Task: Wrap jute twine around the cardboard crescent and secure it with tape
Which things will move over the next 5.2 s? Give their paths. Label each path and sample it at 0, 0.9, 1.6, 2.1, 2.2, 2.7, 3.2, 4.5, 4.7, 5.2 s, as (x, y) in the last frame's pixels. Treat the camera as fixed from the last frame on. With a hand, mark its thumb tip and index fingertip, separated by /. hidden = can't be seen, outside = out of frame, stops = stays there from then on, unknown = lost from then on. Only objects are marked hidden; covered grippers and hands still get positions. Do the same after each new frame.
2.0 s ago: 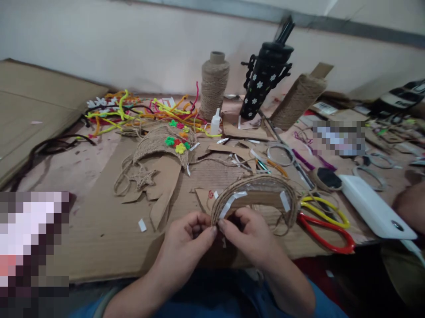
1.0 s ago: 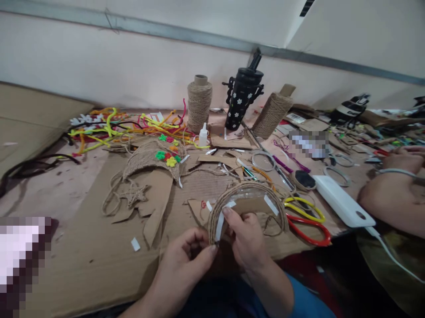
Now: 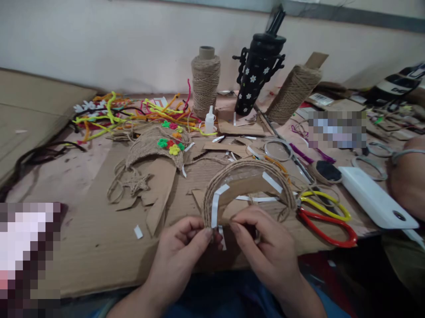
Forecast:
twine-edged cardboard crescent: (242, 178) (237, 178) (237, 176) (236, 174) (237, 174) (232, 173) (230, 172) (231, 174) (231, 176) (243, 184)
left hand: (213, 228)/(215, 238) (211, 226)/(211, 235) (211, 225)/(211, 235) (210, 225)/(211, 232) (210, 225)/(212, 233) (208, 225)/(207, 233) (207, 223)/(207, 230) (211, 224)/(210, 230) (210, 224)/(209, 230) (217, 239)/(215, 245)
right hand: (233, 223)/(230, 229) (233, 222)/(223, 223) (231, 222)/(223, 225) (225, 222)/(220, 228) (226, 222)/(221, 228) (227, 224)/(223, 227) (221, 223)/(218, 231) (235, 213)/(226, 215) (243, 211)/(235, 207) (225, 217)/(220, 208)

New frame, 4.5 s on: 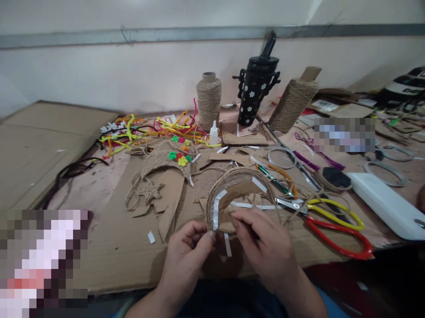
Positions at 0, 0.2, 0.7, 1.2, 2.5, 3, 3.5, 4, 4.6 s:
twine-edged cardboard crescent: (233, 183) (233, 184) (244, 192) (245, 201) (215, 256) (217, 255) (219, 254) stops
left hand: (216, 230)/(216, 236) (215, 229)/(215, 236) (221, 243)/(220, 249) (222, 250)/(223, 242) (216, 233)/(214, 241) (215, 234)/(212, 243) (219, 234)/(214, 243) (221, 233)/(223, 231) (214, 233)/(223, 232)
right hand: (237, 219)/(228, 220) (244, 216)/(235, 213) (227, 221)/(224, 214) (230, 223)/(228, 229) (237, 233)/(232, 240) (255, 218)/(249, 205) (254, 212)/(246, 212) (255, 210)/(246, 209) (256, 209)/(250, 209)

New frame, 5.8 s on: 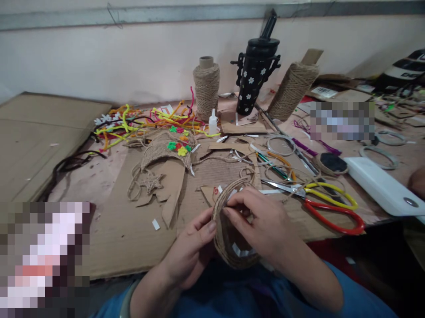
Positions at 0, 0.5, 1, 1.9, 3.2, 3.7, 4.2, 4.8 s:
white tape backing strip: (232, 195) (232, 198) (231, 198) (232, 199) (233, 199) (234, 197) (234, 197) (265, 189)
right hand: (229, 207)/(228, 210) (233, 207)/(230, 212) (234, 206)/(228, 212) (235, 207)/(231, 216) (237, 207)/(232, 214) (244, 198)/(240, 203) (241, 203)/(237, 207) (277, 196)/(273, 202)

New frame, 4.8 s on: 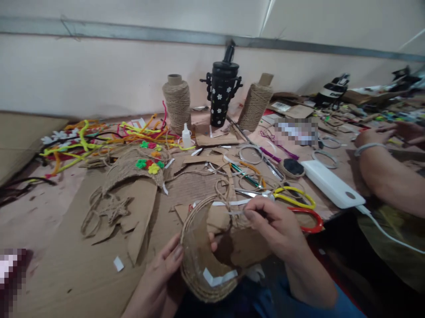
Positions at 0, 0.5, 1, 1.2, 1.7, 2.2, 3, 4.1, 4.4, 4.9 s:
twine-edged cardboard crescent: (196, 250) (192, 243) (193, 248) (190, 252) (194, 248) (204, 221) (206, 222) (200, 206) (198, 205) (198, 209)
white tape backing strip: (238, 202) (293, 160) (269, 173) stops
left hand: (187, 247)/(194, 228) (181, 241)/(191, 231) (182, 235)/(200, 229) (177, 234)/(204, 235) (176, 234)/(207, 238) (200, 243)/(207, 232) (202, 240)/(209, 240) (193, 236)/(201, 235) (195, 236)/(203, 241) (194, 237)/(197, 246)
right hand: (249, 208)/(246, 214) (285, 170)/(280, 169) (276, 191)/(268, 189) (246, 199)/(238, 195) (222, 202)/(218, 198) (236, 189)/(235, 186) (242, 195)/(241, 189) (217, 245)/(203, 242) (217, 246)/(199, 243) (232, 243)/(220, 242)

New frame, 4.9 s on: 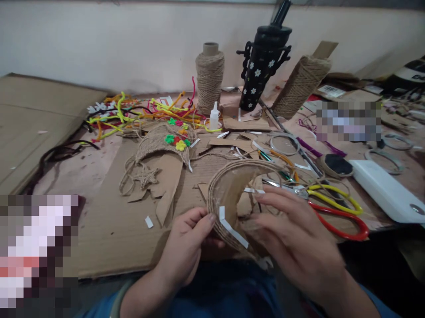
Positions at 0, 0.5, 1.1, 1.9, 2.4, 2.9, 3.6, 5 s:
twine-edged cardboard crescent: (225, 189) (229, 186) (244, 182) (250, 179) (255, 178) (260, 182) (240, 171) (236, 168)
left hand: (221, 214)/(222, 223) (222, 217)/(225, 217) (234, 231)/(229, 238) (237, 236)/(232, 239) (235, 230)/(230, 236) (234, 231)/(232, 235) (225, 221)/(222, 228) (221, 222)/(219, 227)
right hand: (260, 228)/(248, 225) (238, 232)/(244, 240) (229, 214)/(233, 218) (233, 209)/(239, 216) (233, 207)/(236, 215) (233, 205)/(240, 219) (240, 214)/(234, 221) (227, 212)/(225, 214)

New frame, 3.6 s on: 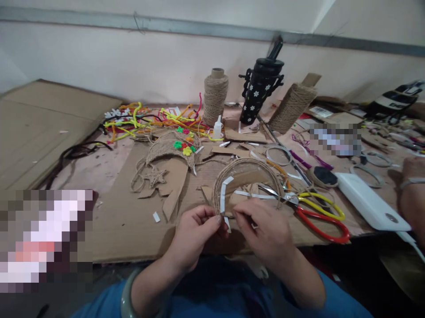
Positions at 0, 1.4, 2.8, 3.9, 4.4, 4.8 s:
twine-edged cardboard crescent: (240, 173) (237, 171) (233, 168) (232, 168) (232, 171) (232, 172)
right hand: (240, 209)/(234, 214) (228, 208)/(227, 210) (228, 211)/(224, 216) (227, 210)/(221, 207) (229, 207)/(227, 213) (229, 206)/(226, 214)

